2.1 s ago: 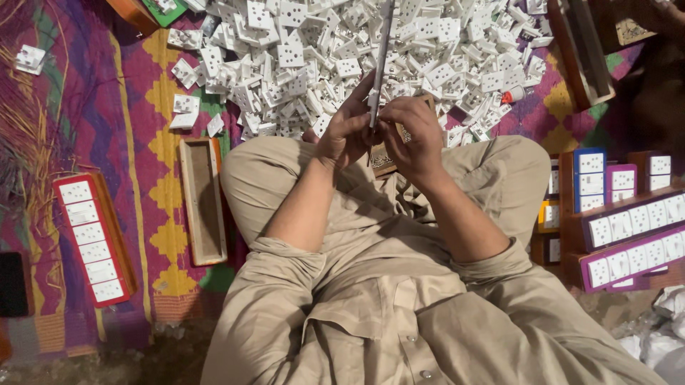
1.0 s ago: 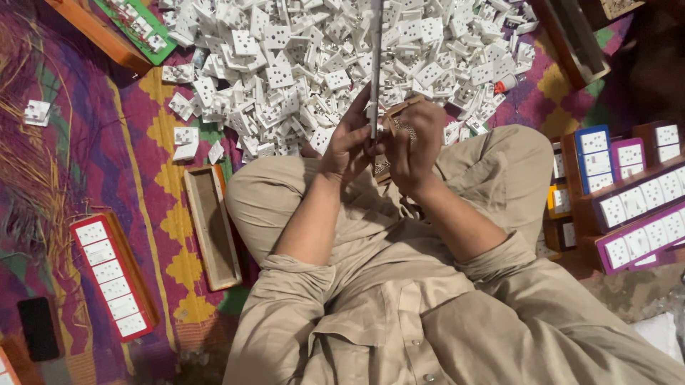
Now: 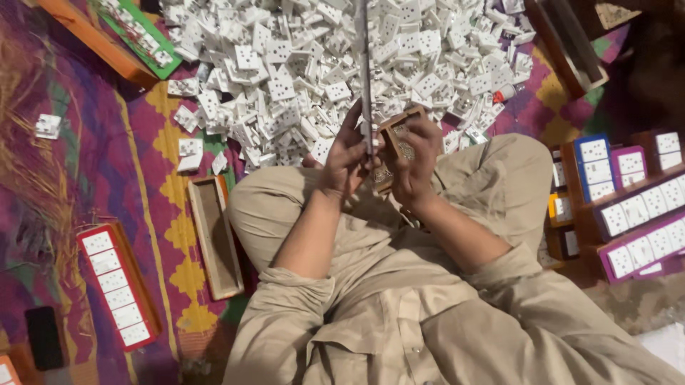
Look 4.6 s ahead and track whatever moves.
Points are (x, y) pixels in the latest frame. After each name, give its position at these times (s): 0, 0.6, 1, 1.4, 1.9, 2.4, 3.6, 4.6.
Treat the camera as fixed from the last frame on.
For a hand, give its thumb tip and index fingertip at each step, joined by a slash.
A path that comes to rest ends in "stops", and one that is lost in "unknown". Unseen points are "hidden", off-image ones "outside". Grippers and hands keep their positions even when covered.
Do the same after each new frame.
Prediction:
dark switchboard faceplate with white sockets: (365, 73) (425, 105) (417, 161) (368, 176) (377, 183) (367, 181) (364, 158) (373, 163)
left hand: (365, 145)/(360, 100) (408, 150)/(379, 91) (445, 148)/(423, 107) (357, 119)/(367, 135) (371, 115)/(376, 137) (362, 120)/(374, 133) (353, 100)/(365, 113) (370, 106)/(389, 99)
right hand: (394, 160)/(391, 137) (493, 90)/(481, 103) (444, 75)/(440, 103) (401, 139)/(398, 138) (403, 145)/(404, 146) (404, 147)/(406, 145) (395, 151)/(396, 145) (389, 117)/(393, 109)

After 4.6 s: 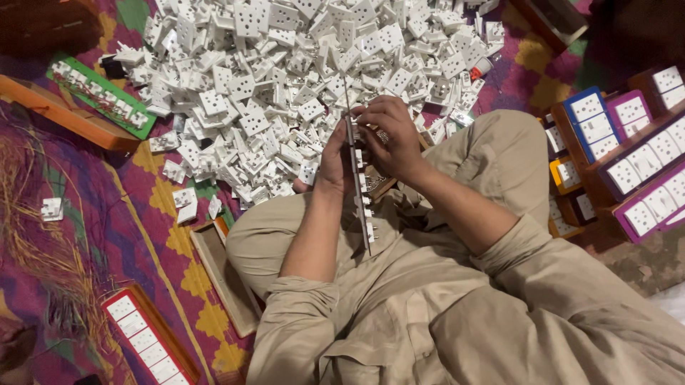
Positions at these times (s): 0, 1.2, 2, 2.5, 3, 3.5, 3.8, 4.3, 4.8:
dark switchboard faceplate with white sockets: (359, 176) (363, 186) (364, 187) (364, 188) (369, 195) (360, 204) (362, 195) (368, 190) (369, 195)
left hand: (342, 121)/(360, 107) (350, 126)/(370, 113) (355, 128)/(374, 124) (353, 130)/(371, 124) (362, 137)/(377, 132) (347, 145)/(366, 148) (352, 140)/(370, 135) (355, 139)/(374, 129) (359, 141)/(377, 131)
right hand: (362, 129)/(363, 121) (369, 128)/(371, 122) (371, 135)/(374, 129) (371, 147)/(373, 136) (375, 140)/(378, 135) (369, 161)/(370, 146) (380, 165)/(379, 145) (381, 173)/(377, 142) (386, 166)/(376, 142)

